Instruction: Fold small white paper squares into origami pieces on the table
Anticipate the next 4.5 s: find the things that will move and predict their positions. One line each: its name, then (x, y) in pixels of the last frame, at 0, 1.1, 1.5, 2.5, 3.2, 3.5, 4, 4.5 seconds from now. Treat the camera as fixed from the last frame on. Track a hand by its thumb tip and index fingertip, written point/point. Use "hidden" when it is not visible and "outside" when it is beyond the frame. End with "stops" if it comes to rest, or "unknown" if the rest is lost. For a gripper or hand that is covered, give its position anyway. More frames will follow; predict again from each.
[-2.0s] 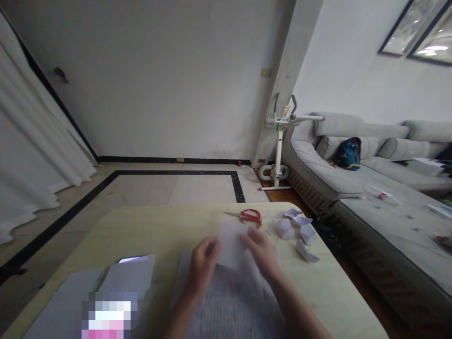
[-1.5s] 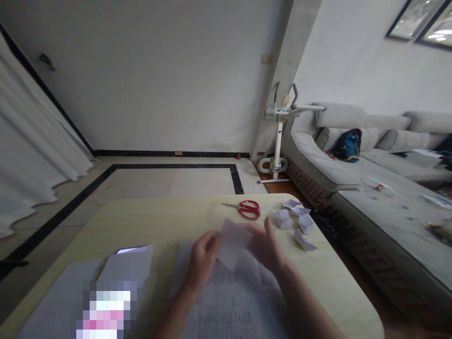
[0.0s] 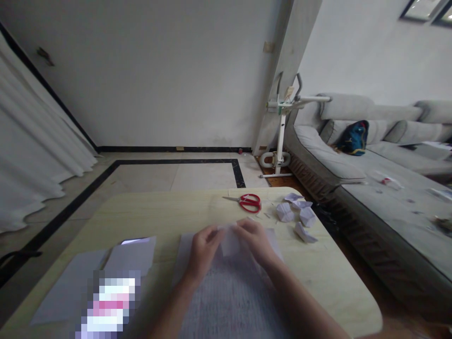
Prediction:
small white paper square: (230, 241) (228, 242) (226, 242) (227, 244) (230, 235) stops
right hand: (233, 225)/(232, 232) (232, 228)/(233, 236) (230, 228)/(232, 236) (233, 227)/(235, 236) (237, 221)/(239, 232) (235, 223)/(242, 237) stops

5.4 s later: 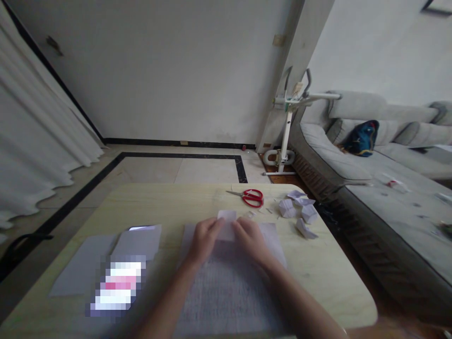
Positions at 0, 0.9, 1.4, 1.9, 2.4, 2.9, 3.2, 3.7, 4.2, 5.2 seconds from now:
small white paper square: (227, 226) (223, 224) (221, 221) (221, 221) (223, 221) (227, 219) (230, 222) (235, 226) (240, 227) (229, 220)
left hand: (225, 219)/(221, 233) (222, 218)/(219, 228) (218, 216)/(213, 229) (218, 216)/(211, 229) (222, 217)/(217, 229) (229, 222)/(228, 232) (231, 224)/(229, 235) (236, 229)/(232, 245) (240, 233)/(236, 248) (223, 216)/(223, 226)
right hand: (233, 221)/(237, 235) (229, 225)/(236, 236) (228, 226)/(233, 237) (229, 227)/(235, 239) (231, 224)/(236, 236) (235, 221)/(238, 230) (238, 222)/(241, 230) (242, 219)/(246, 229) (248, 216)/(248, 226) (240, 218)/(245, 228)

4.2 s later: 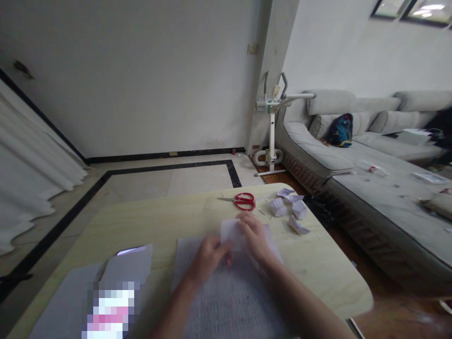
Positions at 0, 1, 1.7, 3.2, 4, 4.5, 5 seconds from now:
small white paper square: (232, 234) (221, 229) (223, 230) (221, 229) (226, 236) stops
left hand: (234, 240)/(231, 256) (214, 226)/(216, 236) (217, 229)/(218, 240) (217, 228)/(218, 236) (223, 233)/(222, 245) (223, 234)/(223, 245) (223, 233)/(225, 242)
right hand: (239, 221)/(241, 232) (231, 225)/(238, 234) (225, 228)/(225, 238) (227, 224)/(230, 233) (225, 228)/(231, 239) stops

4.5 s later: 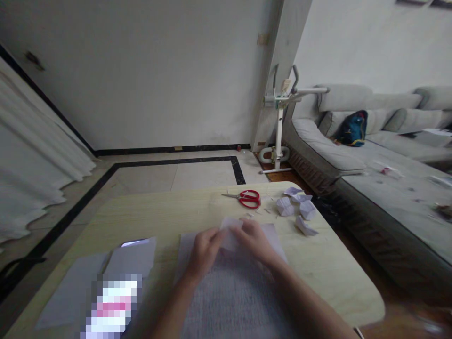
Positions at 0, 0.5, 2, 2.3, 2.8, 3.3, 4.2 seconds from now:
small white paper square: (231, 234) (231, 234) (224, 241) (223, 239) (219, 232) (219, 230) (222, 229)
left hand: (228, 231)/(227, 242) (227, 230)/(229, 239) (220, 225)/(220, 234) (219, 224)/(217, 236) (219, 224)/(218, 233) (217, 223)/(212, 236) (223, 227)/(225, 230)

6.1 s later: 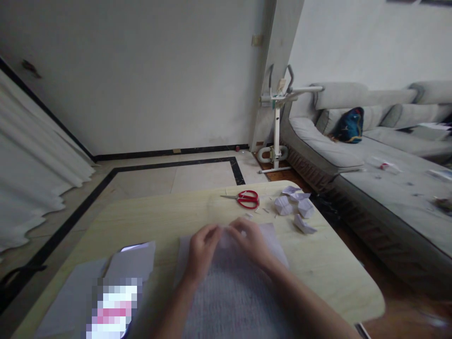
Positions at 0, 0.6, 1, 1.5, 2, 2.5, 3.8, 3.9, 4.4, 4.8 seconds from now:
left hand: (223, 228)/(224, 230) (223, 229)/(225, 233) (222, 229)/(225, 232) (222, 229)/(224, 234) (222, 230)/(224, 231) (221, 229)/(223, 231) (223, 231)/(223, 244) (224, 231)/(224, 242) (226, 230)/(227, 237) (229, 233)/(233, 238)

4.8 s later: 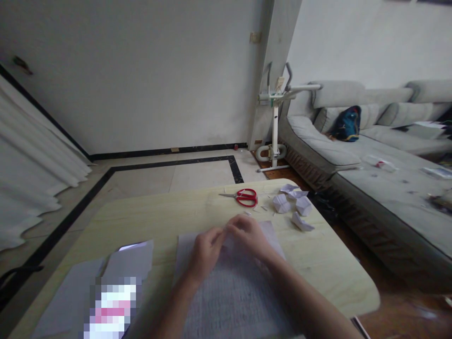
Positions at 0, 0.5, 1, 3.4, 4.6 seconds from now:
small white paper square: (228, 238) (225, 233) (225, 237) (227, 227) (226, 235)
left hand: (227, 231)/(231, 236) (220, 227)/(221, 232) (222, 229)/(225, 233) unknown

